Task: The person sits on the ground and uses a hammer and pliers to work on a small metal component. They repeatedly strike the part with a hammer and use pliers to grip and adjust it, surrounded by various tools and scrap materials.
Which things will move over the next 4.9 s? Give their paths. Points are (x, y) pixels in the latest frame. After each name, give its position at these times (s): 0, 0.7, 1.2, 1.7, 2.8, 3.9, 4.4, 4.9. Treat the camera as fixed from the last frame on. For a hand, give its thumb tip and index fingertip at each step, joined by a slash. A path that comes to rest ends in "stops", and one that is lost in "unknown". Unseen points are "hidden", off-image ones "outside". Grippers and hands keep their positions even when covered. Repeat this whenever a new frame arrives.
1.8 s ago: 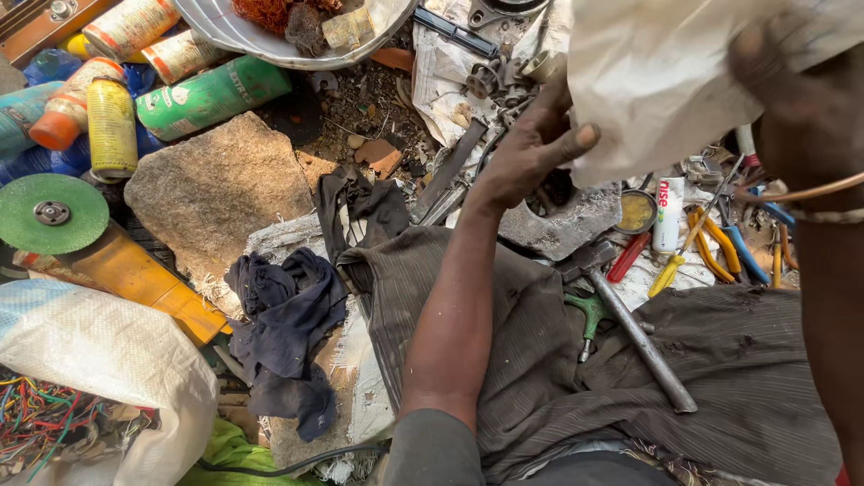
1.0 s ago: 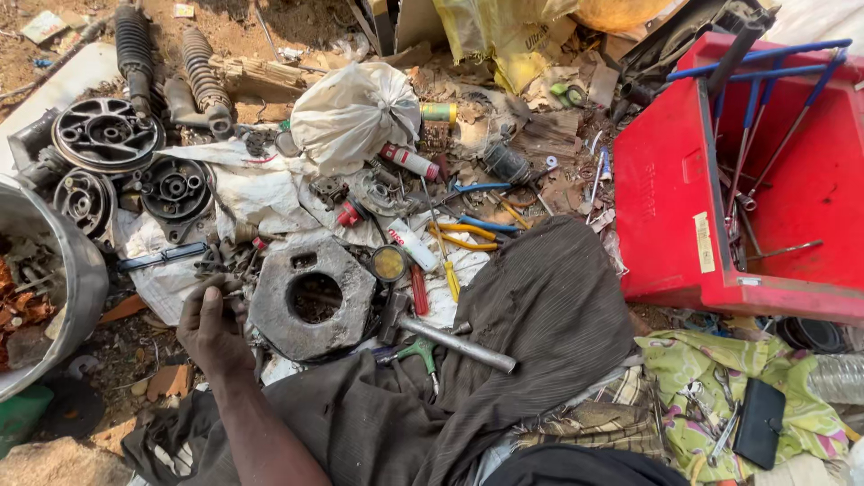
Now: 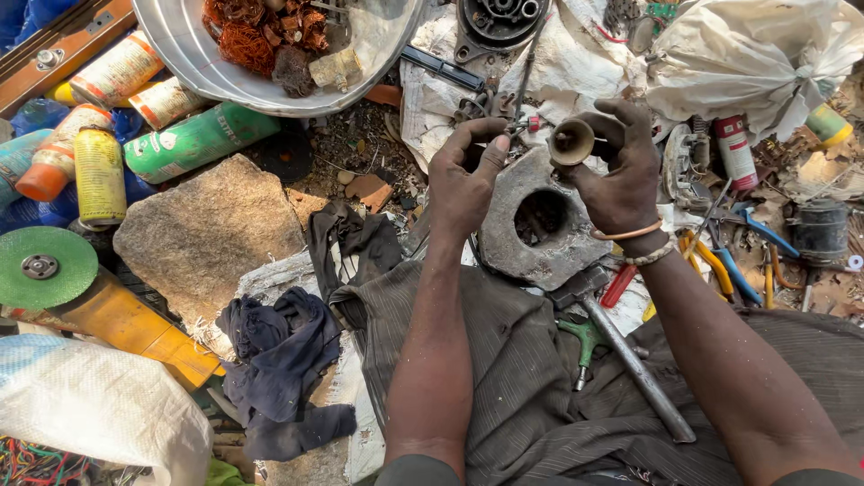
small brass bell: (570, 142) (638, 255) (665, 253) (665, 254) (569, 265) (576, 275) (582, 272) (594, 261)
flat steel chisel: (456, 203) (456, 203) (456, 203) (456, 203) (456, 203) (517, 185) (574, 222) (556, 207)
left hand: (506, 146)/(506, 128) (593, 246)/(614, 210) (595, 249)/(607, 214) (600, 227)/(603, 209) (424, 191)/(396, 170) (531, 188)/(511, 166) (582, 221)/(567, 208) (564, 202)/(548, 187)
right hand: (559, 162)/(599, 110) (593, 258)/(659, 202) (634, 257)/(663, 212) (656, 246)/(648, 217) (567, 263)/(565, 261) (576, 280)/(583, 271) (573, 278)/(583, 268) (565, 265)/(600, 244)

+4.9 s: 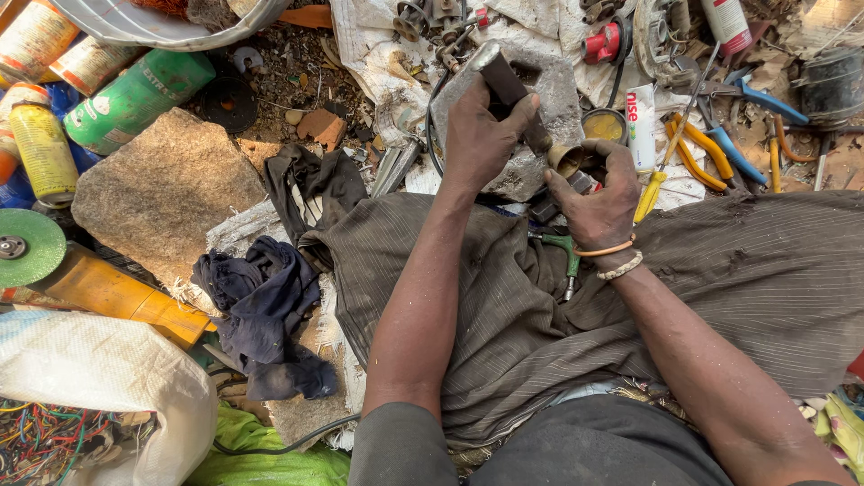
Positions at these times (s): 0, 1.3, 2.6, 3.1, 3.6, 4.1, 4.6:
small brass bell: (568, 158) (584, 146) (569, 170) (572, 160) (576, 129) (571, 126) (583, 118)
flat steel chisel: (514, 97) (492, 91) (570, 113) (593, 183) (557, 157) (525, 116) (524, 104)
metal-handled hammer: (545, 209) (545, 209) (545, 209) (545, 209) (545, 209) (545, 209) (639, 258)
left hand: (539, 98)/(522, 83) (512, 79)/(497, 74) (569, 116)/(556, 74) (567, 168)/(571, 126) (568, 132)/(559, 82) (567, 108)/(552, 58) (588, 101)/(569, 50)
right hand: (551, 173)/(589, 144) (558, 165)/(622, 111) (570, 179)/(581, 161) (568, 174)/(586, 152) (581, 133)/(595, 112) (590, 160)/(614, 142) (619, 253)/(630, 225)

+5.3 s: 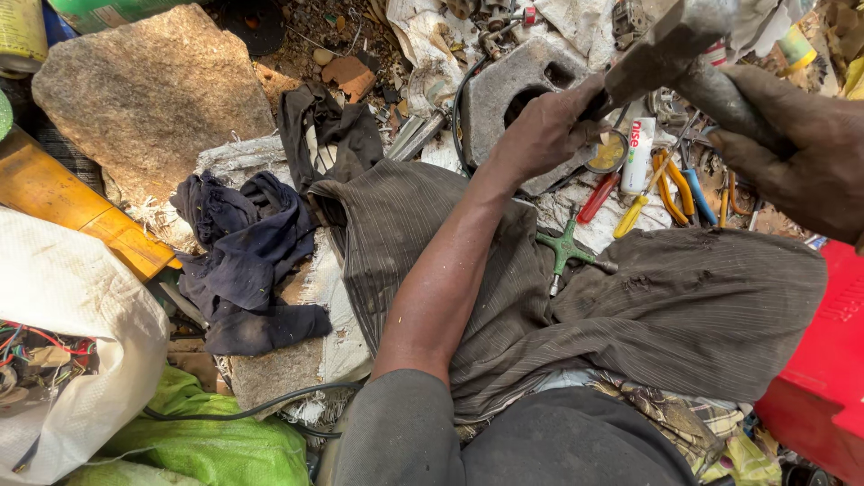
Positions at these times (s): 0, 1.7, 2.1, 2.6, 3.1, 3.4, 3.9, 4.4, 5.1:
small brass bell: hidden (600, 135) (590, 144) (577, 154) (555, 178) (561, 174) (566, 166) (570, 157) (586, 151)
flat steel chisel: (597, 103) (599, 78) (611, 136) (564, 119) (576, 90) (579, 126) (618, 161) (598, 104) (619, 83)
metal-handled hammer: (722, 97) outside (590, 293) (598, 269) stops
left hand: (606, 129)/(612, 89) (608, 100)/(599, 67) (589, 146)/(599, 126) (579, 154)/(563, 150) (593, 110)/(572, 136) (616, 118)/(599, 148) (655, 154)/(622, 161) (630, 101)/(612, 116) (639, 84)/(614, 100)
right hand: (761, 177)/(842, 113) (830, 221)/(849, 166) (572, 273)/(567, 277) (569, 190)/(575, 174) (569, 198)/(578, 187) (564, 191)/(574, 181) (577, 187)/(591, 180) (592, 177)/(598, 164) (604, 178)/(598, 162)

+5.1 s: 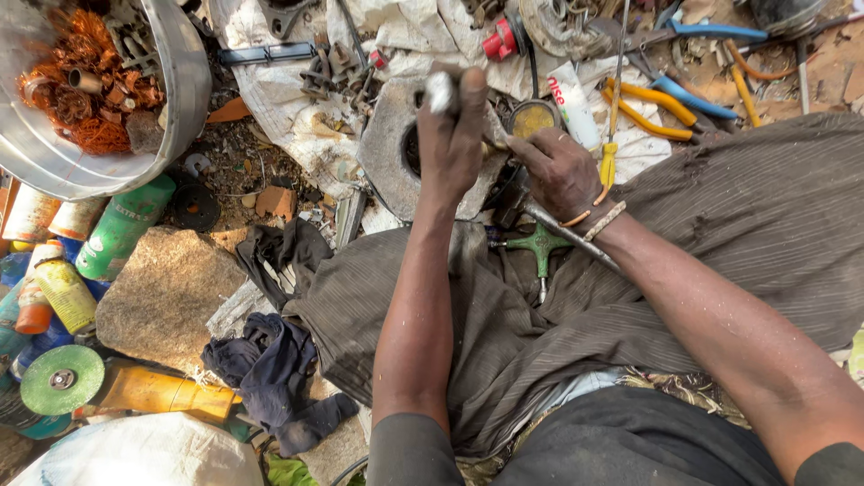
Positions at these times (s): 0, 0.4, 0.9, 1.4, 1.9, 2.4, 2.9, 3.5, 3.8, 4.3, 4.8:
small brass bell: (497, 135) (495, 178) (497, 182) (446, 157) (430, 153) (432, 169) (439, 254) outside (416, 408) (525, 156) (534, 151)
flat steel chisel: (440, 97) (288, 145) (310, 211) stops
yellow-handled pliers: (656, 112) (656, 112) (656, 112) (656, 112) (656, 112) (601, 96) (740, 49) (802, 235) outside (613, 217) (601, 207)
left hand: (468, 77)/(466, 96) (304, 129)/(312, 148) (526, 199)/(503, 168) (463, 157)/(442, 154) (452, 150)/(431, 145) (461, 166)/(438, 158) (475, 263)/(443, 263) outside (456, 395)/(428, 398) (550, 165)/(520, 152) (548, 161)/(529, 138)
right hand: (532, 149)/(514, 140) (538, 162)/(533, 152) (532, 166)/(529, 155) (623, 87)/(636, 84) (544, 215)/(560, 182) (614, 113)/(622, 78) (787, 67)/(790, 64) outside/(810, 247) (787, 228)/(787, 142) (566, 187)/(554, 182) (561, 197)/(545, 162)

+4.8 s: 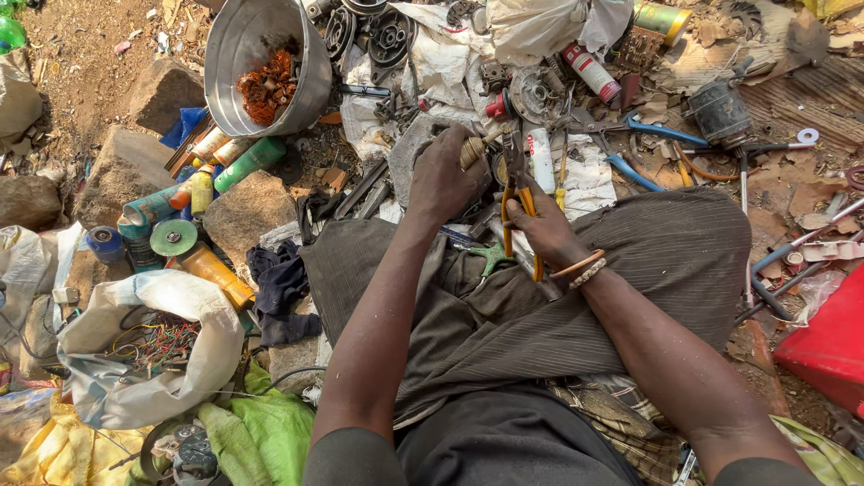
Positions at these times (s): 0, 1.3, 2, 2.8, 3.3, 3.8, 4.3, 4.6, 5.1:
small brass bell: (473, 150) (501, 171) (502, 166) (489, 159) (480, 185) (487, 183) (495, 176) (492, 177) (490, 189)
yellow-handled pliers: (517, 203) (524, 189) (530, 202) (521, 176) (509, 179) (504, 175) (507, 176) (502, 172) (512, 165)
left hand: (482, 160)/(470, 140) (492, 184)/(482, 176) (499, 181)/(492, 166) (487, 165)/(475, 157) (496, 209)/(491, 197) (499, 211)/(495, 206) (513, 191)/(487, 181) (515, 190)/(498, 186) (517, 194)/(507, 193)
right hand: (508, 204)/(508, 181) (514, 203)/(535, 214) (522, 233)/(535, 225) (523, 197)/(530, 195) (514, 196)/(529, 204) (513, 205)/(520, 204) (520, 191)/(531, 188) (521, 193)/(525, 200) (534, 176)/(520, 195)

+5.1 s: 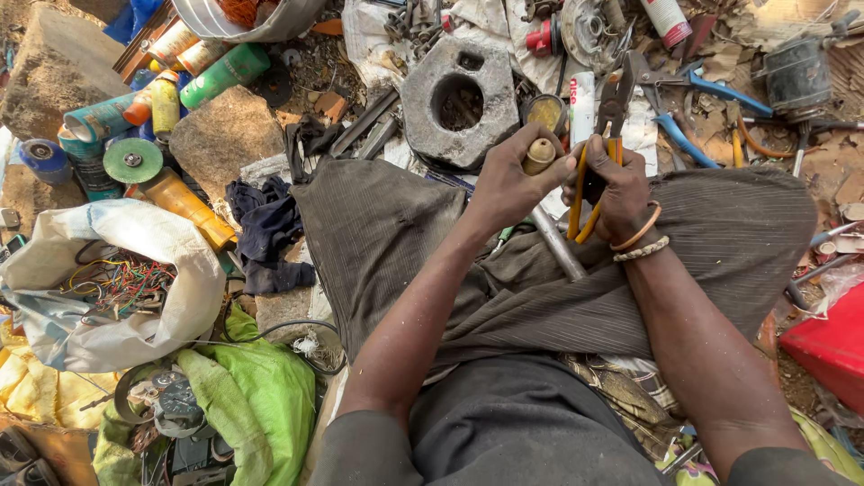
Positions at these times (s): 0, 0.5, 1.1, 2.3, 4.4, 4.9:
small brass bell: (539, 154) (523, 125) (446, 138) (385, 100) hidden hidden
yellow-handled pliers: (603, 146) (572, 153) (568, 142) (582, 127) (416, 216) (432, 172)
left hand: (572, 165)/(557, 161) (560, 125)/(549, 104) (472, 125)/(461, 111) (349, 72)/(396, 77) unknown
right hand: (594, 144)/(569, 163) (559, 158)/(546, 173) (558, 147)/(557, 139) (599, 128)/(588, 101) (447, 274)/(391, 180) (429, 204)/(367, 84)

